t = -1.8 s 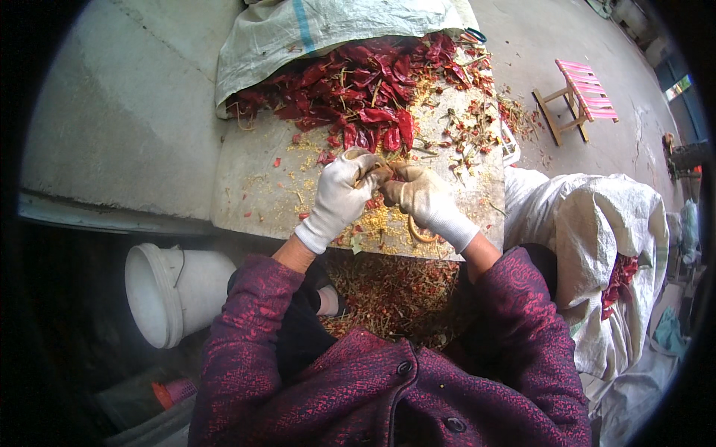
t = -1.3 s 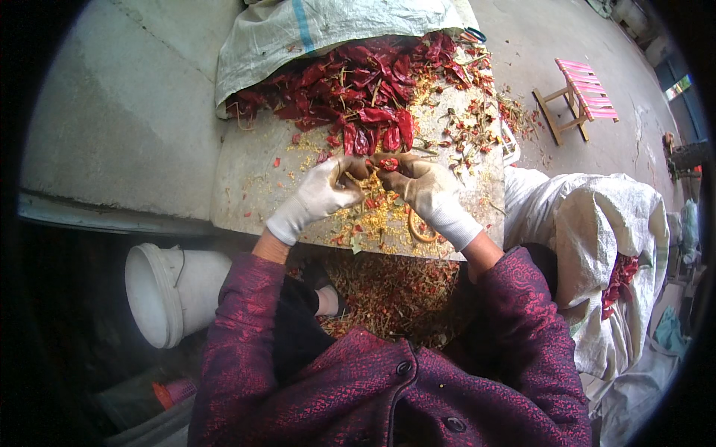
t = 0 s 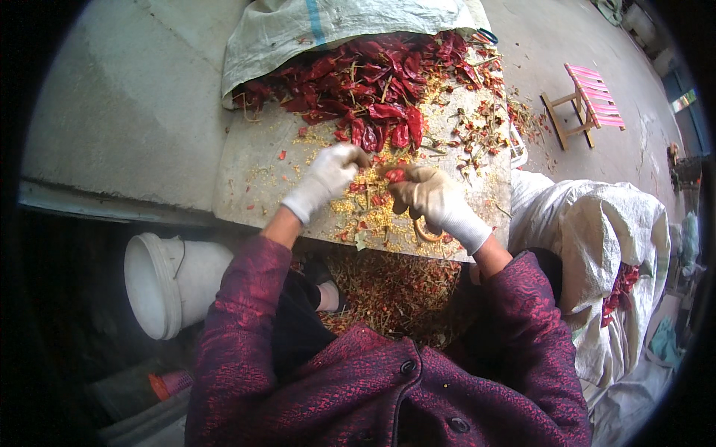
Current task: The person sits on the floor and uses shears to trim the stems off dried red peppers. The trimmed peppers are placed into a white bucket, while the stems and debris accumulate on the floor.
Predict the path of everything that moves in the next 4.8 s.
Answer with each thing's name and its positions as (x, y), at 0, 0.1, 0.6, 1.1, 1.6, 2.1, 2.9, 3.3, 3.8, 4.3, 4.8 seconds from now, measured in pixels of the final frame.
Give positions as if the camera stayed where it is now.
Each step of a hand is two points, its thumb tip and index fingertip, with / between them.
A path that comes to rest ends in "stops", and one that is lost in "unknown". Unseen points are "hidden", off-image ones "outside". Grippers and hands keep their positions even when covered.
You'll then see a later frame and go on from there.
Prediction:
bunch of dried red peppers: (395, 175) (408, 164) (432, 202) (403, 160) (395, 174) (437, 200) (434, 200) (423, 186) (404, 178) (396, 178) (434, 192)
left hand: (358, 170)/(361, 166) (343, 157)/(336, 146) (349, 150)/(343, 137) (388, 164)/(383, 159) (367, 154)/(384, 164) (335, 164)/(337, 163) (372, 150)/(377, 144) (384, 160)/(390, 151) (400, 170)/(401, 162) (387, 169)/(391, 165) (368, 155)/(377, 138)
right hand: (398, 188)/(394, 180) (408, 179)/(395, 159) (412, 155)/(404, 159) (403, 163)/(402, 163) (402, 179)/(397, 171) (419, 160)/(405, 152) (421, 148)/(409, 150) (408, 159)/(404, 149) (404, 183)/(410, 179) (398, 184)/(407, 181) (422, 167)/(420, 136)

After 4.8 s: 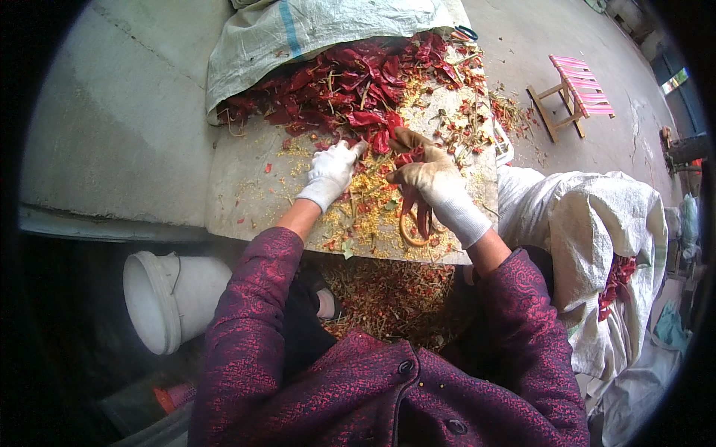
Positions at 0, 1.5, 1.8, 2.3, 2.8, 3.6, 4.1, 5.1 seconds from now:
bunch of dried red peppers: (415, 197) hidden (383, 197) (411, 203) (394, 182) (407, 195) (407, 202) (406, 204)
left hand: (351, 163)/(360, 145) (366, 161)/(374, 163) (364, 158)/(363, 148) (368, 163)/(365, 148) (376, 169)/(376, 162) (314, 156)/(314, 141) (373, 156)/(366, 140) (373, 167)/(378, 154)
right hand: (401, 174)/(398, 141) (373, 235)/(367, 230) (378, 200)/(364, 192) (384, 167)/(388, 153) (396, 174)/(400, 173) (391, 165)/(391, 157) (394, 166)/(393, 158) (388, 170)/(385, 170)

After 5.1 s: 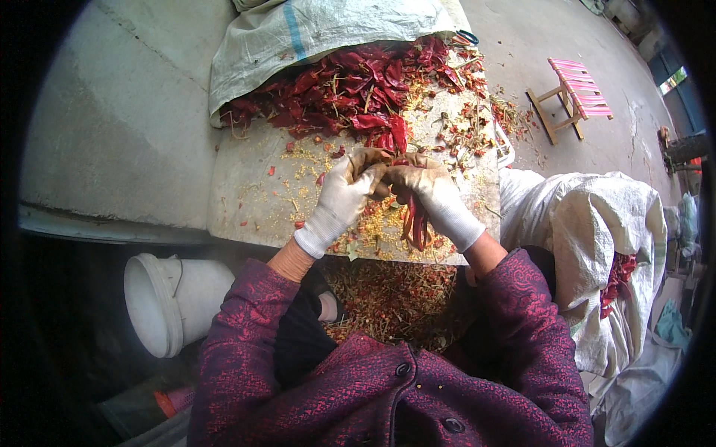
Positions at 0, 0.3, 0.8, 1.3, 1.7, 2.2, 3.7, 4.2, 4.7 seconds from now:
bunch of dried red peppers: (412, 206) (415, 209) (395, 232) (417, 204) (417, 201) (426, 194) (427, 198) (401, 176) (443, 171)
left hand: (378, 169)/(383, 157) (376, 171)/(378, 152) (324, 141)/(325, 137) (344, 155)/(342, 146) (390, 150)/(395, 143) (370, 152)/(368, 144) (391, 167)/(394, 147) (379, 144)/(382, 150) (400, 231)/(389, 217)
right hand: (394, 172)/(390, 172) (398, 180)/(393, 187) (384, 208)/(365, 213) (405, 169)/(392, 155) (405, 154)/(401, 147) (427, 149)/(415, 143) (411, 152)/(407, 143) (397, 177)/(395, 166) (445, 128)/(437, 125)

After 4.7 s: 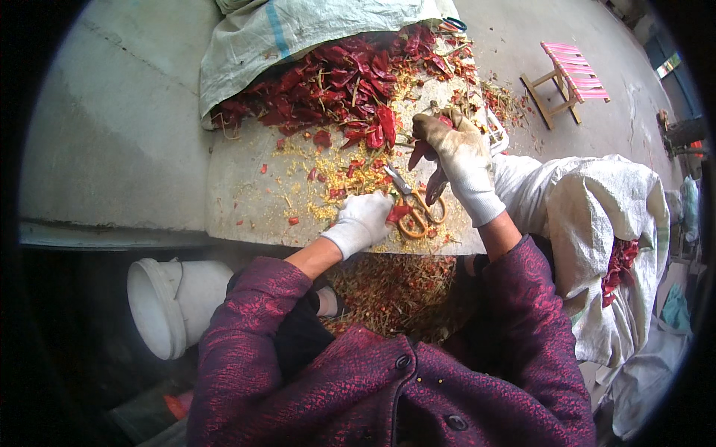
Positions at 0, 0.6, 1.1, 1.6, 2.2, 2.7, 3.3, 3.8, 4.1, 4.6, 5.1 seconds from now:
bunch of dried red peppers: (431, 160) (431, 155) (426, 161) (404, 156) (390, 159) (419, 152) (403, 178) (403, 184) (395, 202) (394, 220) (118, 266)
left hand: (394, 222)/(382, 209) (389, 135)/(389, 123) (367, 123)/(366, 114) (372, 149)/(374, 129) (350, 125)/(357, 123) (364, 142)/(377, 133) (379, 140)/(380, 130) (383, 149)/(388, 138) (376, 150)/(388, 143) (322, 195)/(316, 195) (361, 244)/(358, 233)
right hand: (430, 116)/(423, 113) (439, 115)/(434, 107) (419, 122)/(415, 116) (397, 151)/(407, 134) (396, 150)/(392, 129) (430, 127)/(420, 107) (403, 155)/(396, 131) (400, 159)/(392, 159) (390, 170)/(382, 177) (393, 191)/(381, 181) (109, 243)/(111, 241)

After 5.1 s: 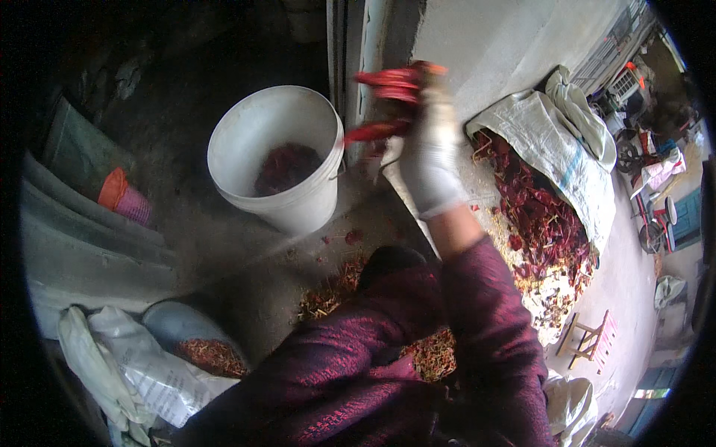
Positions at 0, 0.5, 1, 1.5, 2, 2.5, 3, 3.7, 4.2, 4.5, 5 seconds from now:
orange-handled shears: (572, 341) (572, 341) (572, 341) (572, 341) (572, 341) (572, 341) (521, 314) (566, 328) (568, 328) (590, 333) (585, 338)
bunch of dried red peppers: (388, 103) (288, 172) (288, 172) hidden hidden hidden hidden hidden hidden hidden hidden
small handful of dried red pepper pieces: (354, 237) (354, 237) (354, 237) (370, 230) (385, 225) (549, 246) (545, 265) (539, 284) (555, 296) (558, 307) (540, 274)
left hand: (493, 322)/(490, 313) (509, 326)/(505, 320) (515, 295)/(514, 287) (355, 240)/(349, 229) (382, 230)/(379, 223) (518, 238)/(523, 226) (501, 243)/(509, 234) (521, 271)/(540, 247) (525, 279)/(554, 255) (545, 289)/(550, 278) (521, 269)/(520, 257)
right hand: (425, 89)/(409, 83) (419, 150)/(393, 133) (581, 329)/(578, 296) (508, 364)/(498, 360) (484, 357)/(481, 350) (528, 337)/(539, 323) (495, 317)/(510, 310) (536, 317)/(533, 310) (532, 314)/(539, 302) (556, 318)/(534, 304) (553, 323)/(549, 310)

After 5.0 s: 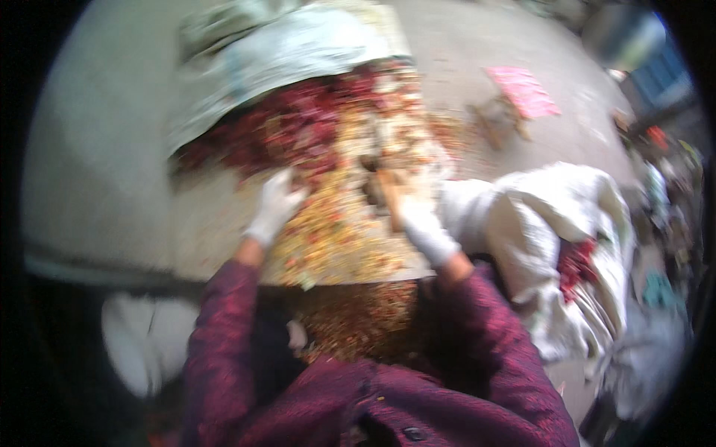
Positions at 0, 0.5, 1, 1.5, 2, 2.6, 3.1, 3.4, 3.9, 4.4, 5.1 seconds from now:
orange-handled shears: (387, 188) (347, 168) (332, 164) (335, 186) (340, 211) (335, 219) (337, 220) (363, 182) (396, 166) (363, 188) (343, 205)
small handful of dried red pepper pieces: (299, 184) hidden hidden hidden (301, 220) (304, 231) (300, 225) (287, 208) (330, 159) (325, 179) (303, 211)
left hand: (306, 190)/(297, 180) (283, 196)/(287, 180) (272, 191)/(271, 184) (289, 199)/(292, 187) (298, 202)/(301, 190) (302, 210)/(307, 203) (299, 203)/(301, 195) (290, 190)/(289, 185) (329, 163)/(325, 148) (325, 164)/(324, 154) (303, 180)/(314, 174)
right hand: (378, 192)/(363, 185) (351, 174)/(350, 170) (345, 164)/(348, 165) (398, 182)/(399, 177) (344, 211)/(334, 185) (337, 218)/(324, 194) (329, 222)/(326, 212) (353, 179)/(342, 171) (382, 161)/(373, 155) (359, 177)/(359, 154) (342, 206)/(341, 188)

